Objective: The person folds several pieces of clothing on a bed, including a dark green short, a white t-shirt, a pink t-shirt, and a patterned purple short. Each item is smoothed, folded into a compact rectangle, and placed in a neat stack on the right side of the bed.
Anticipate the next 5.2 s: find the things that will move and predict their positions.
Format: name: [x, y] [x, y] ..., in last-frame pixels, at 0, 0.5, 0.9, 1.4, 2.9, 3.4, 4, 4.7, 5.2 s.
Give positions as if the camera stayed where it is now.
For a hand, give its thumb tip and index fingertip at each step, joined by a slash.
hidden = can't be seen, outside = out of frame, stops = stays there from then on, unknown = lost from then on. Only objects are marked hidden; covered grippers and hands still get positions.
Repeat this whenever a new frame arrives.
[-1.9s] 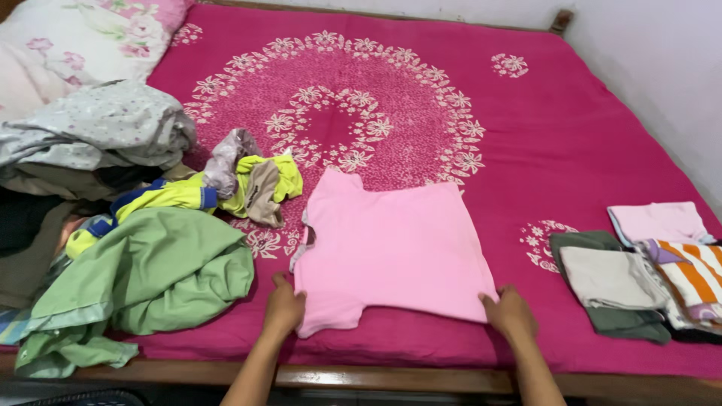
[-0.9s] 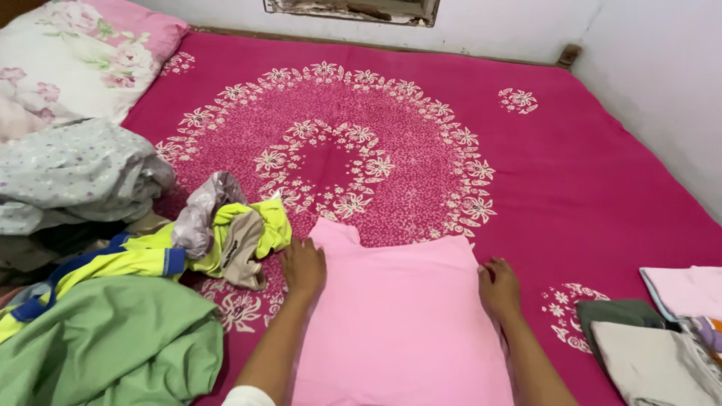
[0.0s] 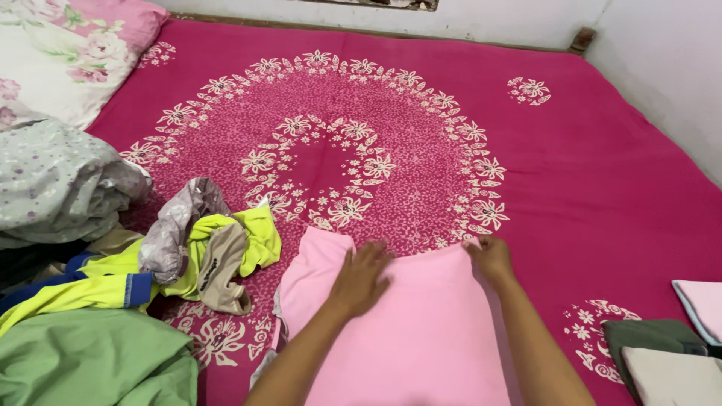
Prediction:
pink t-shirt: [400, 327] [393, 331] [390, 335] [385, 363] [391, 322] [390, 330] [389, 335] [384, 392] [388, 389]
left hand: [390, 279]/[391, 253] [389, 277]/[389, 249] [315, 260]/[301, 238] [310, 388]/[314, 352] [303, 319]/[285, 337] [283, 350]/[277, 354] [279, 356]/[276, 358] outside outside/[274, 377]
right hand: [464, 244]/[470, 250] [389, 277]/[395, 254] [477, 269]/[495, 252] [459, 379]/[474, 340] [506, 353]/[503, 354] [502, 360]/[516, 348] [498, 369]/[521, 375] outside [406, 404]/[411, 388]

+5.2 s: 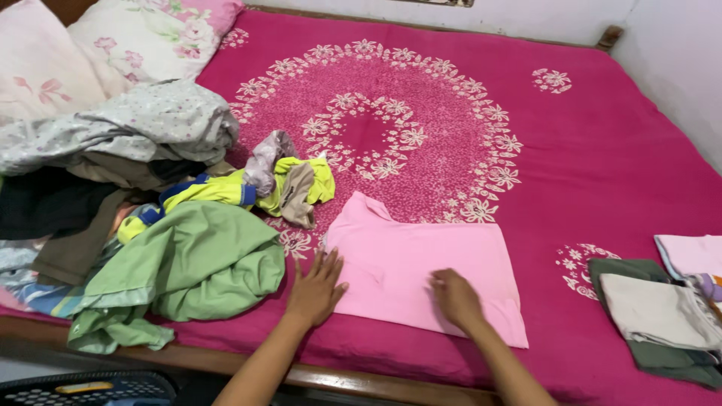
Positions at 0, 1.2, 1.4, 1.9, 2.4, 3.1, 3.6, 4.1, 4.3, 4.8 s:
left hand: [345, 285]/[340, 257] [312, 262]/[313, 259] [326, 274]/[323, 269] [358, 274]/[351, 265] [373, 221]/[370, 204] [380, 218]/[373, 199] [351, 205]/[346, 191] [349, 189]/[356, 182] [354, 205]/[367, 203] [328, 242]/[348, 240]
right hand: [431, 283]/[435, 277] [416, 295]/[417, 274] [479, 301]/[485, 292] [521, 284]/[522, 277] [430, 224]/[431, 218] [383, 200]/[389, 199] [351, 219]/[358, 202] [451, 207]/[457, 197] [478, 224]/[484, 213] [506, 257]/[501, 251]

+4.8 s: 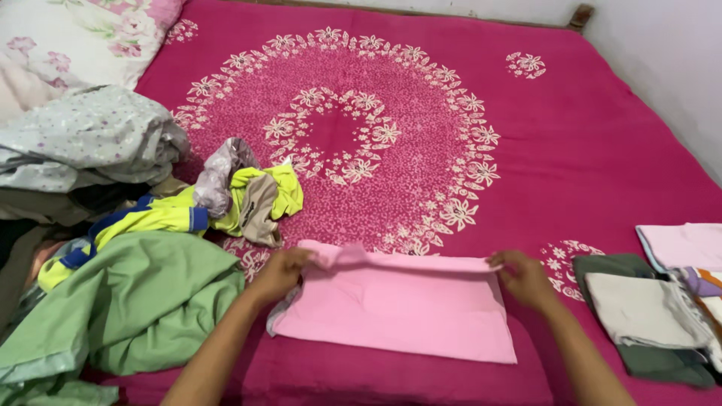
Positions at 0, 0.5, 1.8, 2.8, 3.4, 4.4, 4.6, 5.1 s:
patterned purple shorts: [221, 175] [221, 175] [221, 175] [221, 175] [221, 175] [211, 170] [202, 154] [254, 260]
left hand: [298, 269]/[321, 265] [297, 312]/[315, 317] [363, 302]/[365, 284] [337, 259]/[332, 242] [338, 257]/[336, 243] [224, 207]/[212, 195] [183, 136]/[161, 111] [263, 180]/[249, 152]
right hand: [495, 270]/[490, 265] [503, 306]/[497, 299] [472, 301]/[470, 292] [494, 276]/[502, 275] [488, 279]/[498, 274] [434, 303]/[440, 289] [433, 303]/[439, 289] [401, 299]/[402, 283]

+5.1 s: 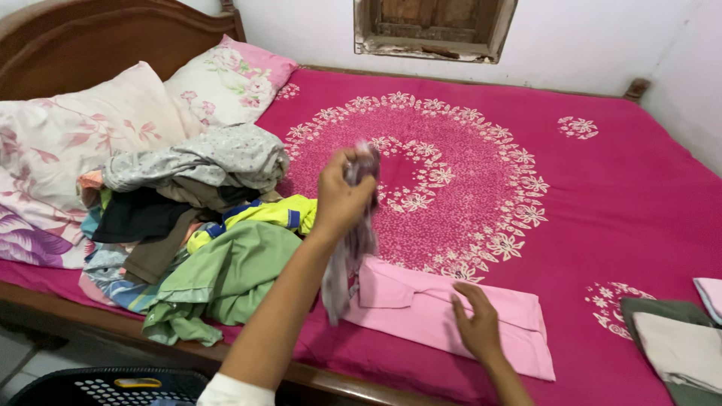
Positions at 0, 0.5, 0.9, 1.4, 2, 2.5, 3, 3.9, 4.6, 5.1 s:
patterned purple shorts: [353, 231] [413, 336] [439, 342] [443, 350] [470, 368] [468, 349] [442, 339] [425, 326] [420, 363] [434, 372]
left hand: [371, 175]/[365, 156] [441, 298]/[442, 266] [425, 287]/[435, 280] [419, 295]/[428, 287] [454, 333]/[456, 325] [478, 361]/[453, 333] [433, 291]/[446, 296] [358, 298]/[355, 292] [432, 359]/[434, 338] [411, 319]/[418, 316]
right hand: [452, 297]/[453, 285] [462, 290]/[448, 271] [457, 334]/[449, 312] [472, 347]/[453, 320] [521, 314]/[474, 309] [509, 301]/[461, 299] [450, 326]/[470, 333] [504, 308]/[504, 295] [461, 352]/[456, 319] [469, 364]/[454, 350]

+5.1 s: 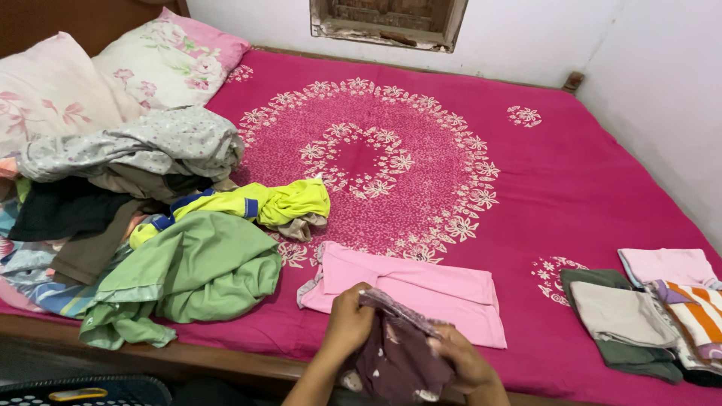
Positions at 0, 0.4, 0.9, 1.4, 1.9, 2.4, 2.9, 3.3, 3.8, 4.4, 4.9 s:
patterned purple shorts: [397, 350] [405, 344] [400, 335] [435, 340] [398, 294] [417, 310] [437, 325] [409, 307] [376, 259] [435, 273] [439, 248]
left hand: [374, 301]/[381, 298] [399, 329]/[408, 318] [399, 287]/[405, 292] [396, 284]/[396, 309] [318, 244]/[316, 249] [417, 261]/[427, 245] [404, 267]/[373, 267] [397, 274]/[374, 281] [347, 173]/[336, 164] [388, 224]/[389, 219] [377, 200]/[364, 191]
right hand: [429, 340]/[416, 328] [443, 314]/[425, 309] [409, 348]/[398, 324] [496, 305]/[440, 294] [489, 283]/[482, 271] [460, 276]/[460, 251] [506, 287]/[511, 305] [498, 250]/[498, 236] [474, 275]/[466, 265] [524, 200]/[511, 198] [514, 226]/[516, 216]

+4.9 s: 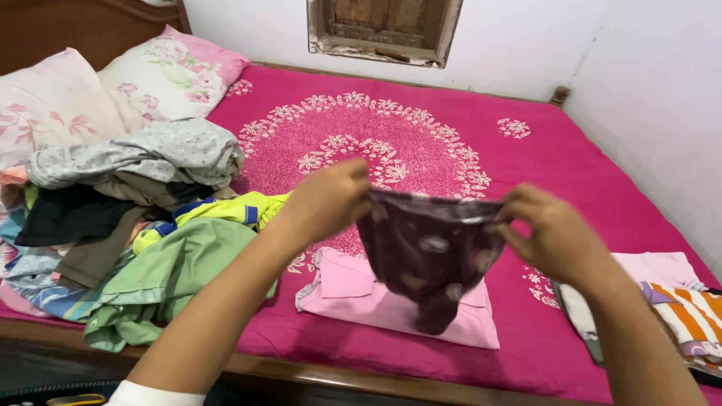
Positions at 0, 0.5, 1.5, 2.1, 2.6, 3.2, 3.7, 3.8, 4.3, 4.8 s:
patterned purple shorts: [429, 250] [418, 261] [398, 254] [371, 260] [405, 259] [438, 203] [404, 311] [405, 316] [402, 311] [402, 308]
left hand: [369, 205]/[357, 197] [355, 199]/[366, 193] [384, 187]/[391, 184] [368, 190]/[379, 187] [338, 185]/[349, 183] [383, 176]/[385, 166] [360, 369]/[371, 362] [373, 332]/[380, 330] [386, 250]/[387, 247] [400, 255]/[404, 250]
right hand: [499, 228]/[501, 219] [501, 233]/[496, 226] [519, 217]/[515, 209] [389, 294]/[391, 273] [482, 243]/[478, 235] [514, 202]/[510, 188] [450, 368]/[438, 356] [443, 332]/[437, 323] [419, 255]/[418, 245] [421, 269]/[419, 260]

